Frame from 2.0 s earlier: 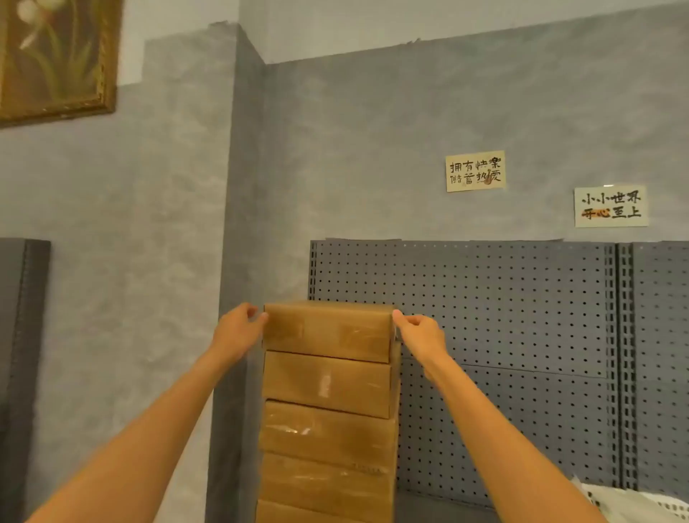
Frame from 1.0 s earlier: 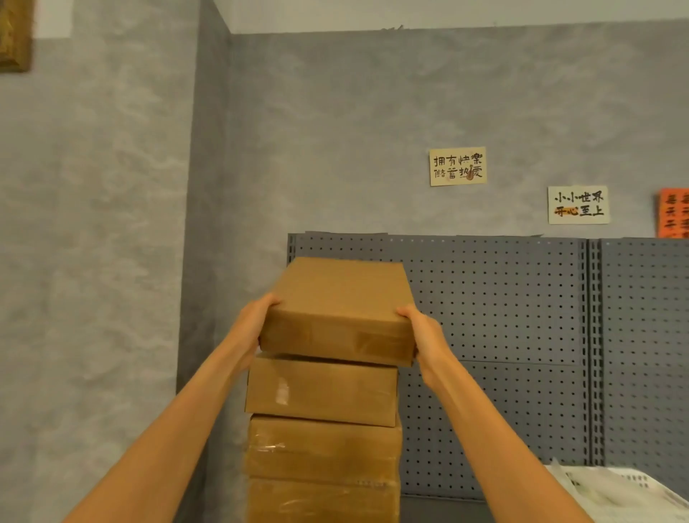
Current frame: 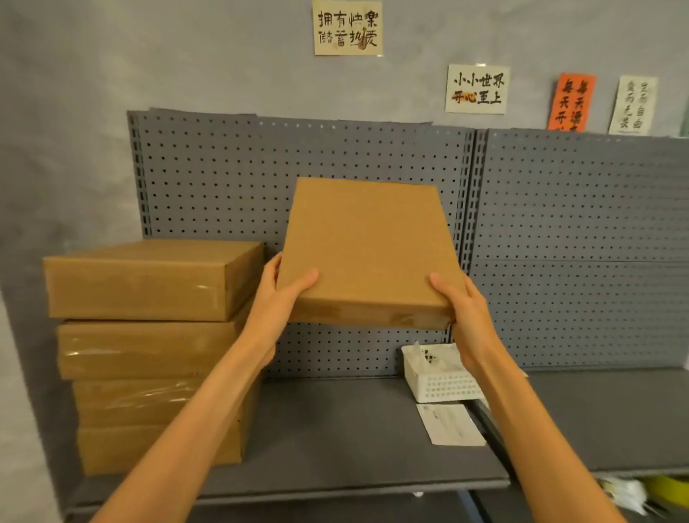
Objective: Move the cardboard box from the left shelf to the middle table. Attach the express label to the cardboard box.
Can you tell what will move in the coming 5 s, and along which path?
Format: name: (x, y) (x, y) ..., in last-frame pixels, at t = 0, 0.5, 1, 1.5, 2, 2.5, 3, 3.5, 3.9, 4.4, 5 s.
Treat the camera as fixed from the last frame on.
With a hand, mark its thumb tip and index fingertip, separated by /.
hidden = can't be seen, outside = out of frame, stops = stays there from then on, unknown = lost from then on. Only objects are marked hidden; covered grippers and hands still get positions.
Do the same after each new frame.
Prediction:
brown cardboard box: (369, 251) (352, 358) (350, 401) stops
white printed express label: (450, 424) (450, 424) (450, 424) (450, 424) (450, 424) (450, 424) (456, 431) (461, 413) (451, 367) (441, 362) (441, 366)
left hand: (315, 266)/(289, 248) (307, 368)/(287, 360) (308, 407)/(290, 403) (305, 404)/(287, 400) (332, 388)/(324, 367) (408, 374)/(405, 364) (406, 372)/(405, 364) (407, 371)/(406, 365) (404, 356)/(408, 353) (401, 351)/(407, 349) (402, 355)/(409, 356)
right hand: (430, 276)/(438, 263) (402, 367)/(406, 358) (396, 403)/(402, 399) (396, 402)/(399, 400) (395, 400)/(401, 402) (451, 407)/(454, 411) (464, 426)/(472, 435) (477, 407)/(482, 420) (467, 356)/(463, 364) (453, 345)/(448, 351) (454, 349)/(449, 356)

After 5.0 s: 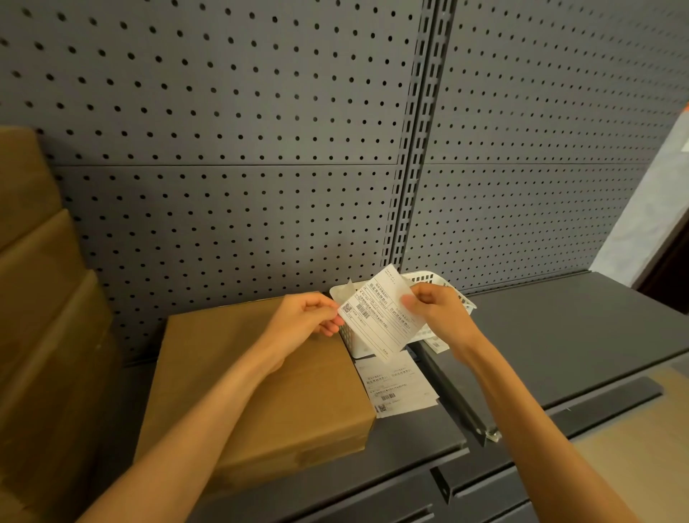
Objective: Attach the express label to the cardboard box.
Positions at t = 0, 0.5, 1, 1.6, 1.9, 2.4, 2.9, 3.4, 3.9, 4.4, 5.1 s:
white printed express label: (382, 312) (382, 313) (372, 311) (356, 289) (329, 294) (349, 292) (388, 296) (408, 294) (454, 298) (463, 302) (444, 291)
translucent white label backing sheet: hidden hidden hidden hidden hidden (340, 298) (344, 295) (331, 291) (343, 295) (400, 270) (404, 302)
left hand: (334, 312)/(343, 312) (337, 319)/(345, 318) (336, 319)/(341, 320) (333, 310)/(338, 311) (341, 311)/(345, 312) (330, 304)/(334, 306) (309, 296)/(316, 298) (283, 294)/(288, 294) (312, 291)/(319, 292) (385, 261)/(389, 266) (374, 289)/(356, 286)
right hand: (404, 296)/(399, 307) (403, 298)/(396, 305) (390, 297)/(388, 286) (345, 308)/(342, 300) (340, 309)/(336, 306) (371, 302)/(363, 308) (421, 298)/(412, 305) (456, 298)/(446, 304) (477, 300)/(467, 304) (487, 296)/(475, 301) (470, 286)/(459, 289)

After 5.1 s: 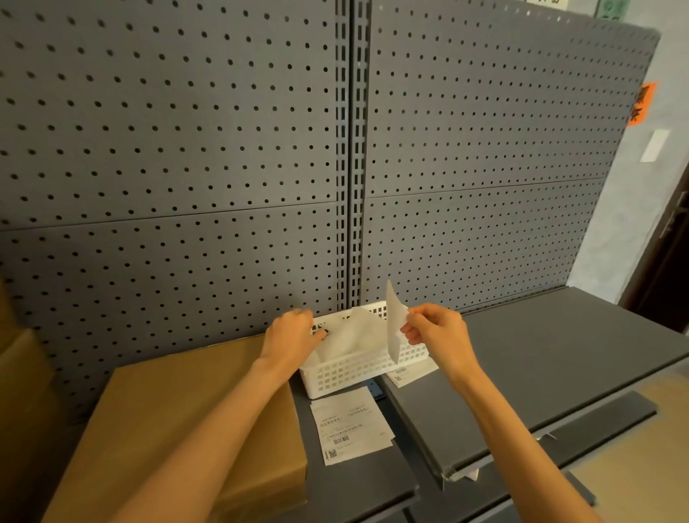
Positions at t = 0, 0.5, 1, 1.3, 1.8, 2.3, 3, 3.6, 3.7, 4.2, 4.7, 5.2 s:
white printed express label: (395, 322) (324, 310) (210, 316) (165, 334) (174, 364) (182, 386) (186, 392) stops
left hand: (325, 325)/(309, 323) (308, 294)/(314, 308) (207, 332)/(218, 335) (144, 345)/(162, 345) (153, 385)/(158, 386) (162, 415)/(163, 404) (166, 419)/(168, 406) (164, 415)/(149, 395) (162, 407)/(149, 392) (158, 386)/(158, 373) (180, 407)/(175, 372) (179, 404)/(179, 370)
right hand: (414, 317)/(402, 321) (337, 305)/(328, 309) (209, 352)/(204, 337) (211, 328)/(225, 315) (210, 359)/(214, 376) (213, 379)/(227, 396) (215, 390)/(230, 403) (215, 386)/(226, 400) (214, 386)/(224, 399) (213, 387)/(220, 400) (215, 381)/(225, 399) (216, 381)/(224, 399)

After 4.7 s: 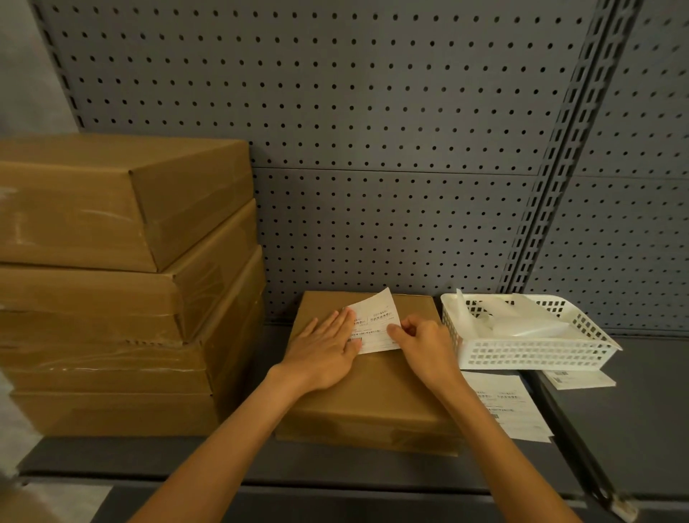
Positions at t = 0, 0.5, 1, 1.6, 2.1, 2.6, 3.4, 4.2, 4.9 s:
white printed express label: (367, 324) (368, 325) (369, 325) (373, 329) (383, 333) (373, 330) stops
left hand: (358, 335)/(353, 306) (357, 333)/(354, 306) (359, 333)/(356, 305) (359, 331)/(358, 304) (377, 328)/(380, 300) (396, 329)/(397, 302) (402, 377)/(421, 348) (353, 320)/(355, 295) (367, 327)/(361, 298)
right hand: (389, 323)/(396, 340) (389, 323)/(395, 340) (392, 323)/(397, 342) (413, 317)/(422, 343) (426, 323)/(430, 321) (427, 325)/(420, 315) (426, 325)/(421, 309) (388, 316)/(390, 304) (391, 335)/(395, 309)

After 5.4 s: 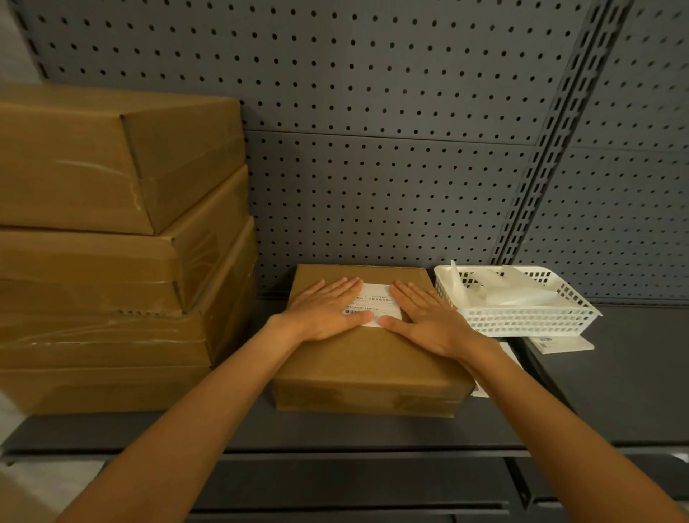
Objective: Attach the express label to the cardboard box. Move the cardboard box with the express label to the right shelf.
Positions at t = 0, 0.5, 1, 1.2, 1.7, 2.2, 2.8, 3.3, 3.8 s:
brown cardboard box: (368, 339) (368, 339) (367, 343) (367, 343) (365, 344) (391, 289) outside outside hidden
white printed express label: (372, 304) (372, 304) (372, 304) (366, 305) (366, 306) (400, 256) outside outside hidden
left hand: (371, 313)/(362, 276) (334, 304)/(330, 277) (323, 303)/(284, 281) (318, 317)/(288, 314) (314, 331)/(309, 336) (331, 289)/(319, 271) (607, 258)/(569, 221) outside unknown
right hand: (381, 317)/(390, 282) (391, 310)/(395, 282) (409, 305)/(430, 283) (427, 329)/(435, 321) (425, 335)/(427, 339) (472, 313)/(470, 304) outside unknown

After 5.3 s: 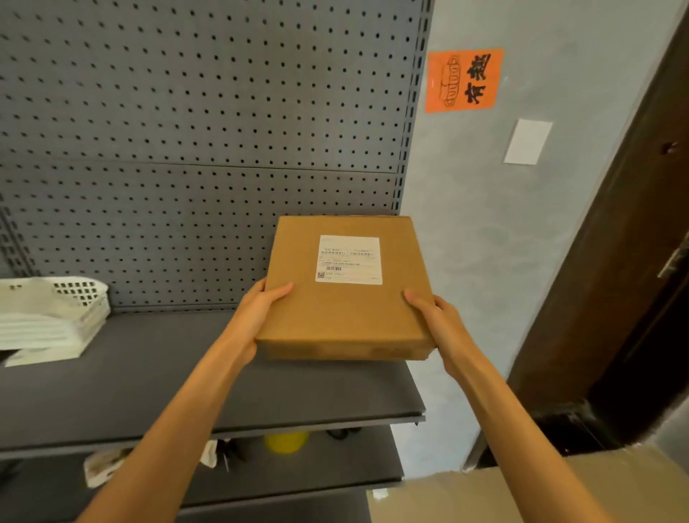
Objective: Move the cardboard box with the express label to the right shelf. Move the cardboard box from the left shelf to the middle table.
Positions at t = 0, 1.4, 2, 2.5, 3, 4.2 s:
brown cardboard box: (347, 286) (342, 331) (341, 330) (341, 330) hidden hidden
white printed express label: (349, 260) (341, 304) (331, 306) hidden hidden hidden
left hand: (293, 281)/(287, 277) (280, 302)/(256, 298) (59, 337)/(39, 303) outside unknown
right hand: (406, 288)/(409, 291) (381, 304)/(395, 291) (187, 304)/(184, 265) outside outside outside

